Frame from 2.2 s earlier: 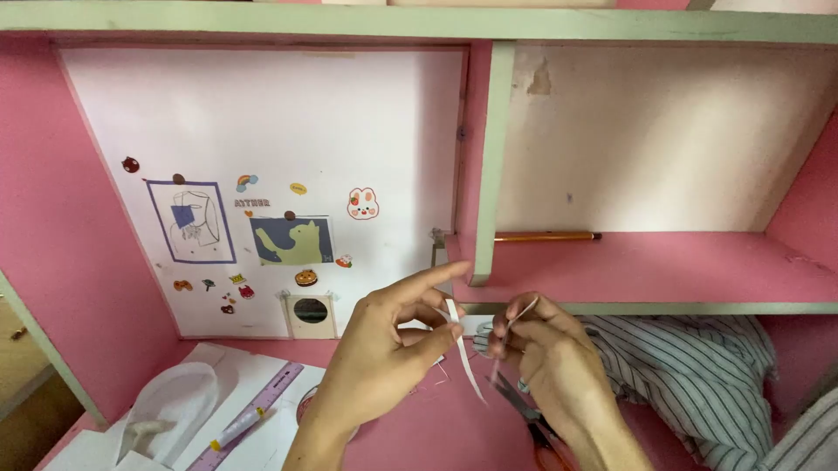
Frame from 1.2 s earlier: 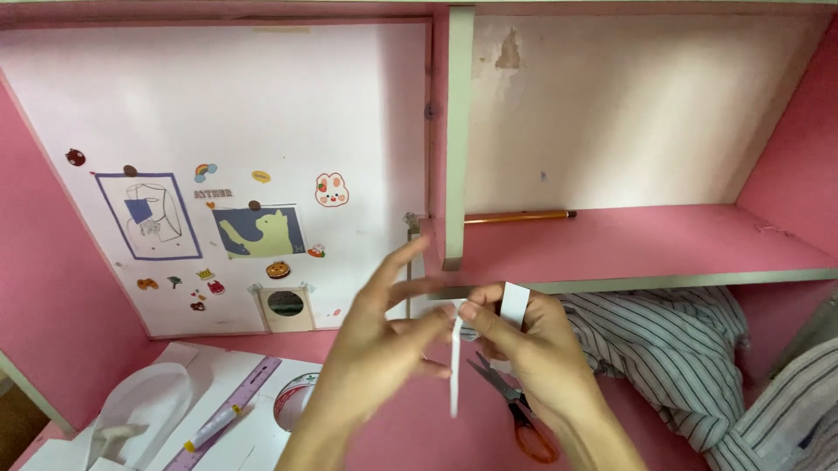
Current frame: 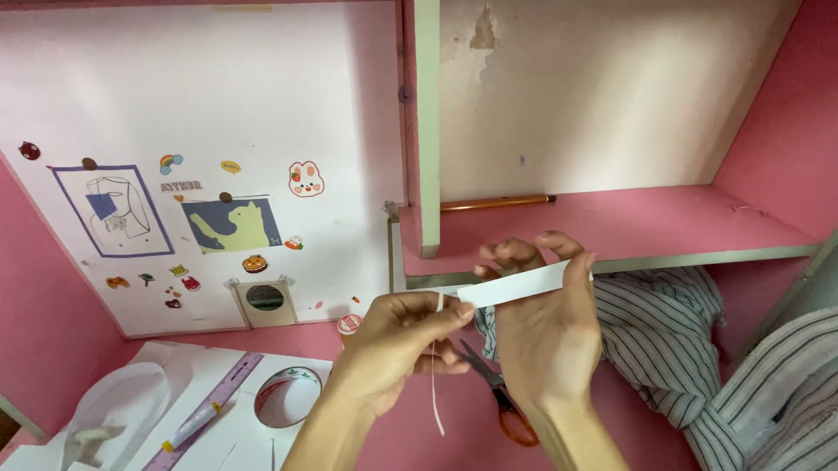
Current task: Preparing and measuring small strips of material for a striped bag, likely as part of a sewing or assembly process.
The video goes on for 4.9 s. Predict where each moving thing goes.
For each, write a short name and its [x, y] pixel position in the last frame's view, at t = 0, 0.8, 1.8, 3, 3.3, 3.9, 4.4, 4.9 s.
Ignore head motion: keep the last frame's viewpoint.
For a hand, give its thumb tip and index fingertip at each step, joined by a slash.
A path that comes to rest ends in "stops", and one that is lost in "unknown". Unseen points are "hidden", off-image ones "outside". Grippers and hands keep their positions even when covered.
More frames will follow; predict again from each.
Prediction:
white paper strip: [513, 285] [455, 365] [443, 298] [435, 302] [432, 304] [410, 365] [457, 285] [458, 292]
narrow double-sided tape strip: [433, 364] [432, 322] [438, 307] [432, 310] [430, 312] [408, 371] [438, 299] [450, 299]
left hand: [472, 310]/[469, 317] [459, 336]/[449, 335] [442, 293]/[450, 304] [433, 293]/[440, 304] [429, 297]/[439, 311] [435, 288]/[424, 279] [443, 303]/[437, 272] [431, 302]/[424, 270]
right hand: [589, 254]/[538, 244] [452, 335]/[446, 346] [449, 297]/[423, 292] [441, 294]/[416, 298] [438, 296]/[415, 302] [451, 292]/[439, 284] [506, 253]/[486, 261] [509, 256]/[484, 260]

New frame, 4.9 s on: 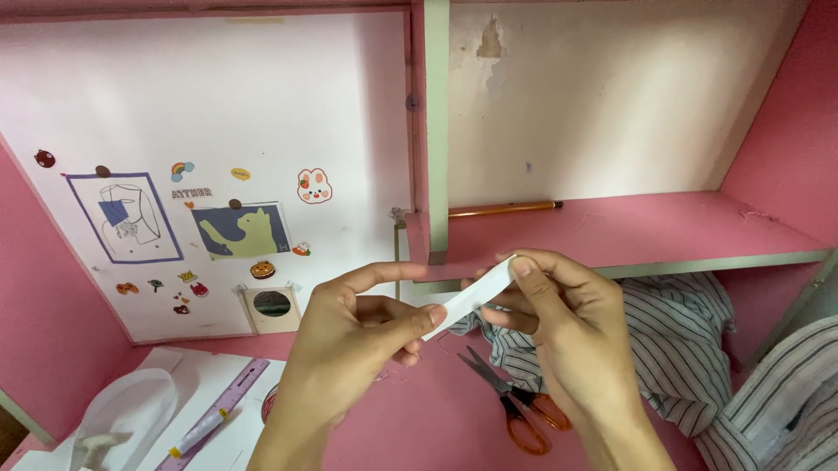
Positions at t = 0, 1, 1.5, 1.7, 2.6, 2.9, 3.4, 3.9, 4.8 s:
white paper strip: [469, 300] [477, 294] [477, 300] [477, 300] [492, 306] [461, 290] [492, 282] [519, 269] [510, 272]
narrow double-sided tape strip: [461, 306] [468, 302] [470, 306] [470, 307] [486, 313] [452, 299] [443, 314] [466, 288] [476, 288]
left hand: [442, 309]/[434, 277] [445, 309]/[436, 283] [444, 310]/[442, 285] [444, 312]/[444, 296] [458, 322]/[471, 332] [431, 303]/[439, 299] [422, 257]/[436, 271] [429, 277]/[444, 288] [451, 294]/[461, 291]
right hand: [519, 263]/[494, 267] [522, 268]/[502, 273] [524, 269]/[501, 273] [523, 272]/[504, 271] [495, 287]/[510, 240] [560, 257]/[518, 234] [465, 291]/[458, 302] [502, 273]/[491, 267] [493, 280]/[494, 291]

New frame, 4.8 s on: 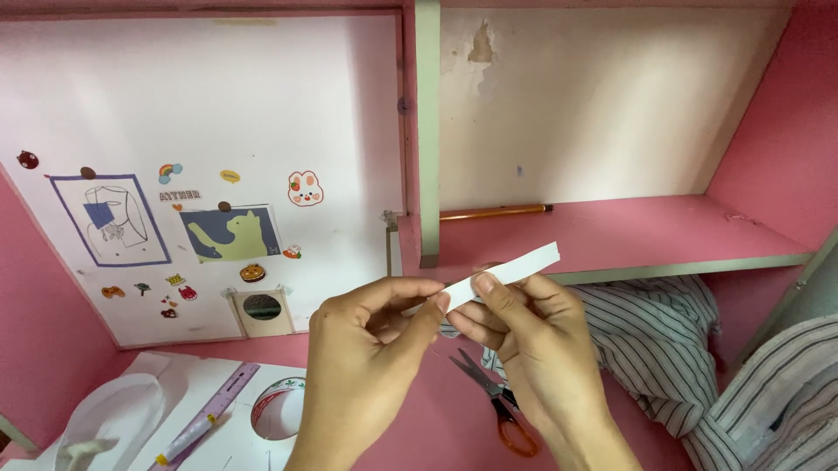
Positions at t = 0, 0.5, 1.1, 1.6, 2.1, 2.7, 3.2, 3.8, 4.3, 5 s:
white paper strip: [499, 276] [484, 282] [473, 288] [452, 278] [371, 254] [343, 302] [344, 323] [384, 329] [378, 327] [351, 294]
narrow double-sided tape strip: [465, 292] [473, 291] [456, 310] [451, 309] [382, 288] [352, 280] [347, 290] [407, 296] [400, 294] hidden
orange-handled scissors: [500, 399] [500, 399] [500, 399] [500, 399] [501, 405] [489, 377] [470, 338] [468, 331] [456, 331] [443, 337]
left hand: [441, 299]/[451, 295] [456, 306]/[458, 305] [414, 307]/[434, 274] [458, 321]/[463, 304] [381, 288]/[382, 283] [353, 282]/[356, 275] [353, 282]/[349, 259] [409, 307]/[414, 280] [401, 303]/[406, 280] [392, 300]/[391, 296]
right hand: [482, 284]/[484, 295] [463, 294]/[453, 292] [459, 291]/[462, 306] [494, 274]/[478, 300] [534, 437]/[522, 398] [524, 399]/[495, 370] [509, 379]/[450, 332] [477, 361]/[445, 317] [465, 364]/[437, 314] [462, 358]/[430, 314]

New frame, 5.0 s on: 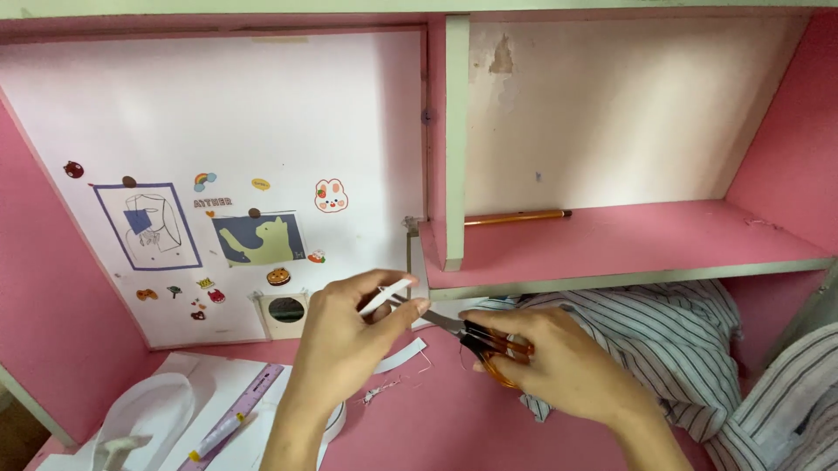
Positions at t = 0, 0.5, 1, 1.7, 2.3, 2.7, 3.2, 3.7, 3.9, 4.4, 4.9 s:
white paper strip: [384, 297] [379, 281] [398, 303] [455, 332] [472, 308] [471, 304] [468, 305] [467, 299] [467, 298] [429, 302] [435, 313]
orange-handled scissors: [474, 338] [481, 378] [471, 401] stops
left hand: [422, 302]/[421, 299] [393, 267]/[410, 296] [364, 256]/[422, 258] [442, 281]/[427, 276] [462, 320]/[473, 297] [464, 308]/[461, 286] [457, 306]/[453, 290] [462, 309]/[456, 293] [461, 306]/[454, 293] [454, 305]/[410, 286] [457, 319]/[454, 337]
right hand: [489, 360]/[456, 317] [507, 393]/[469, 345] [456, 363]/[449, 349] [490, 302]/[478, 305] [487, 305]/[470, 307] [484, 305]/[465, 307] [482, 308]/[462, 305] [479, 311]/[471, 302] [474, 308]/[468, 301] [477, 309]/[461, 308] [476, 308]/[459, 314]

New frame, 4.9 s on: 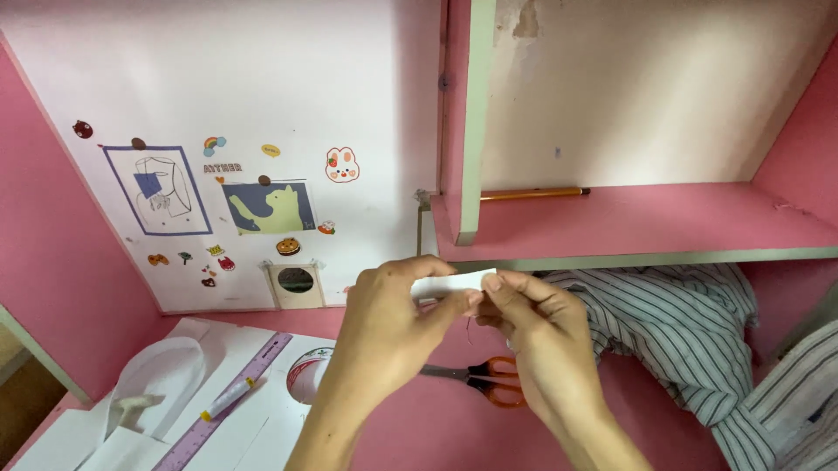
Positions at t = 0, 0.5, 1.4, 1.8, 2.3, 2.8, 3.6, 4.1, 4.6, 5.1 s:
white paper strip: [449, 284] [461, 286] [492, 275] [491, 276] [471, 270] [489, 246] [470, 261] [467, 260] [492, 245] [483, 255]
curled tape backing strip: hidden hidden hidden hidden [436, 261] [452, 392] stops
left hand: [472, 290]/[468, 309] [463, 289]/[473, 313] [470, 289]/[487, 283] [477, 288]/[492, 278] [400, 259]/[412, 264] [422, 304]/[429, 318] [470, 291]/[484, 278] [472, 287]/[483, 287] [403, 312]/[406, 345] [434, 255]/[420, 309]
right hand: [492, 281]/[473, 286] [495, 277]/[471, 284] [506, 292]/[490, 289] [503, 296]/[484, 286] [528, 268]/[514, 267] [535, 264]/[524, 261] [488, 288]/[477, 288] [486, 289]/[476, 289] [540, 260]/[528, 259] [534, 264]/[531, 266]

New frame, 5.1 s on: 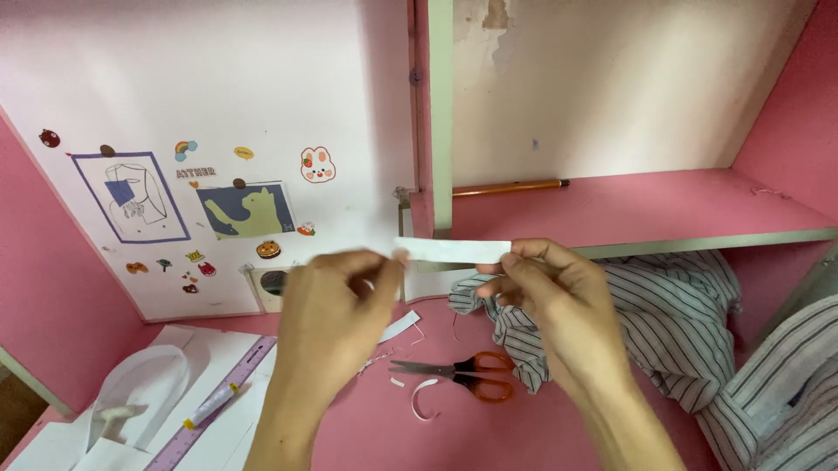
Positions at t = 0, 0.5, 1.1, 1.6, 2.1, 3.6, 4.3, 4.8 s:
white paper strip: [453, 251] [421, 241] [433, 221] [454, 210] [439, 221] [432, 243] [433, 260] [446, 253]
curled tape backing strip: hidden hidden hidden hidden [452, 278] [416, 354] stops
left hand: [403, 254]/[390, 309] [431, 272]/[445, 278] [455, 278]/[459, 280] [454, 279]/[458, 278] [442, 284]/[445, 281] [396, 245]/[408, 254] [405, 266]/[410, 272] [371, 255]/[368, 224]
right hand: [506, 258]/[503, 261] [459, 290]/[443, 285] [469, 277]/[455, 272] [473, 276]/[459, 271] [469, 280]/[452, 278] [489, 265]/[478, 279] [486, 277]/[491, 277] [499, 268]/[512, 272]

